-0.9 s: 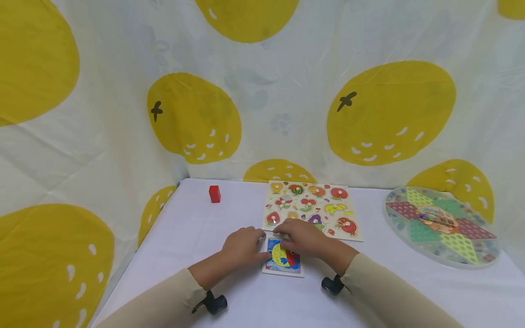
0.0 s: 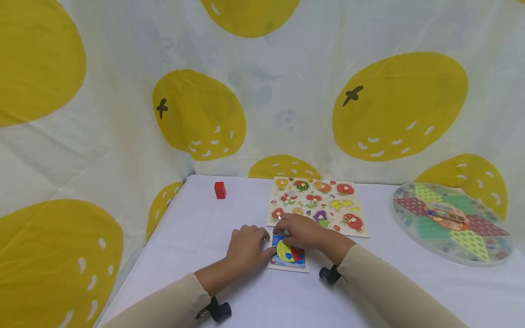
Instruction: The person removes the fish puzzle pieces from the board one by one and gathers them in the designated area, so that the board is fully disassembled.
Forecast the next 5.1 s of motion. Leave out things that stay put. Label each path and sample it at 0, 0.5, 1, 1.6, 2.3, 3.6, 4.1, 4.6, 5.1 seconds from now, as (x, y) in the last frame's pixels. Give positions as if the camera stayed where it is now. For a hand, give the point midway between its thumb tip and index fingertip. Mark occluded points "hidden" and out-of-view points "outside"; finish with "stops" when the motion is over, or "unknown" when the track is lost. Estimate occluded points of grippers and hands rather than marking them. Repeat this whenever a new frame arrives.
blue corner jigsaw piece: (277, 240) (278, 239) (278, 239) (278, 239) (279, 237) (312, 238) (315, 241) stops
left hand: (277, 249) (277, 249) (280, 254) (282, 262) (282, 263) (284, 260) (290, 264) (293, 264) (295, 266)
right hand: (282, 241) (282, 241) (283, 241) (283, 241) (283, 239) (314, 234) (319, 239) (313, 238) (291, 240)

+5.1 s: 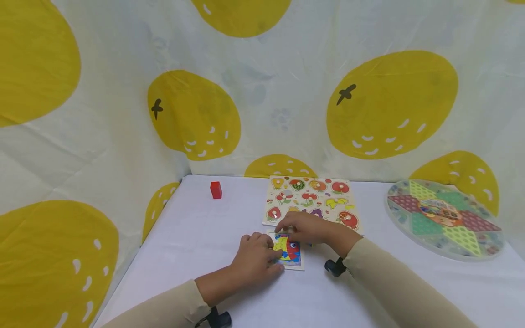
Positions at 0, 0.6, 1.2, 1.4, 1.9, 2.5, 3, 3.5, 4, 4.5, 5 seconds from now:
yellow, red and blue edge jigsaw piece: (284, 239) (283, 239) (284, 238) (284, 239) (284, 239) (282, 237) (289, 235) (316, 239) (326, 242) stops
left hand: (290, 264) (290, 264) (290, 265) (290, 265) (289, 265) (290, 266) (290, 264) (295, 262) (300, 263) stops
right hand: (286, 238) (286, 242) (286, 243) (286, 243) (286, 243) (283, 238) (291, 234) (317, 237) (327, 241) (318, 238) (297, 240)

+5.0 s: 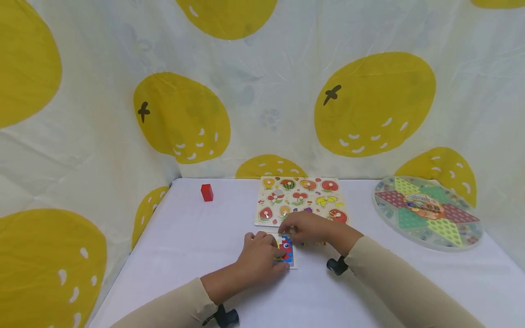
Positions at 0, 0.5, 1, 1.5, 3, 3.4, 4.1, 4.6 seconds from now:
blue and red corner jigsaw piece: (287, 240) (287, 239) (287, 239) (286, 237) (310, 236) (331, 238) stops
right hand: (289, 239) (289, 241) (290, 241) (290, 241) (314, 232) (333, 234) stops

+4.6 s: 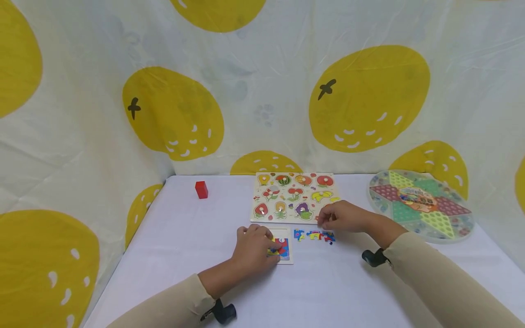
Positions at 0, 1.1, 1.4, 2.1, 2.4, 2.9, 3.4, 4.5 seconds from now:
left hand: (287, 254) (287, 253) (287, 257) (271, 259) (265, 263) (265, 267) stops
right hand: (326, 229) (331, 236) (331, 233) (304, 230) (287, 233) (265, 245) stops

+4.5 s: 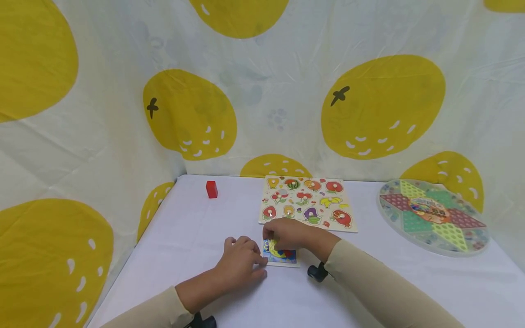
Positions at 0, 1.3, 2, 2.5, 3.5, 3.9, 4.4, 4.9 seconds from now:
blue and yellow jigsaw piece with black markings: (269, 245) (270, 244) (280, 242) (303, 249) (306, 250) stops
right hand: (274, 249) (274, 245) (284, 238) (306, 246) (309, 248) (305, 241) (286, 243) (284, 248)

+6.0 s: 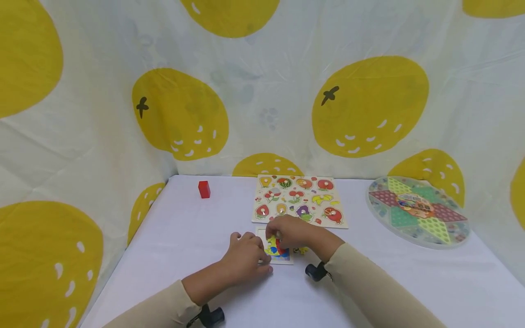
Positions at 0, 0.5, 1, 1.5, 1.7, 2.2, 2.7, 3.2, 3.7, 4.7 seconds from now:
yellow center jigsaw piece with blue fin: (273, 245) (274, 244) (275, 243) (290, 242) (299, 245) (314, 248) (316, 249) stops
left hand: (277, 270) (277, 270) (277, 268) (277, 266) (278, 266) (282, 266) (284, 266) stops
right hand: (278, 247) (279, 245) (277, 241) (294, 238) (302, 241) (316, 244) (318, 246) (318, 242) (297, 242) (285, 249)

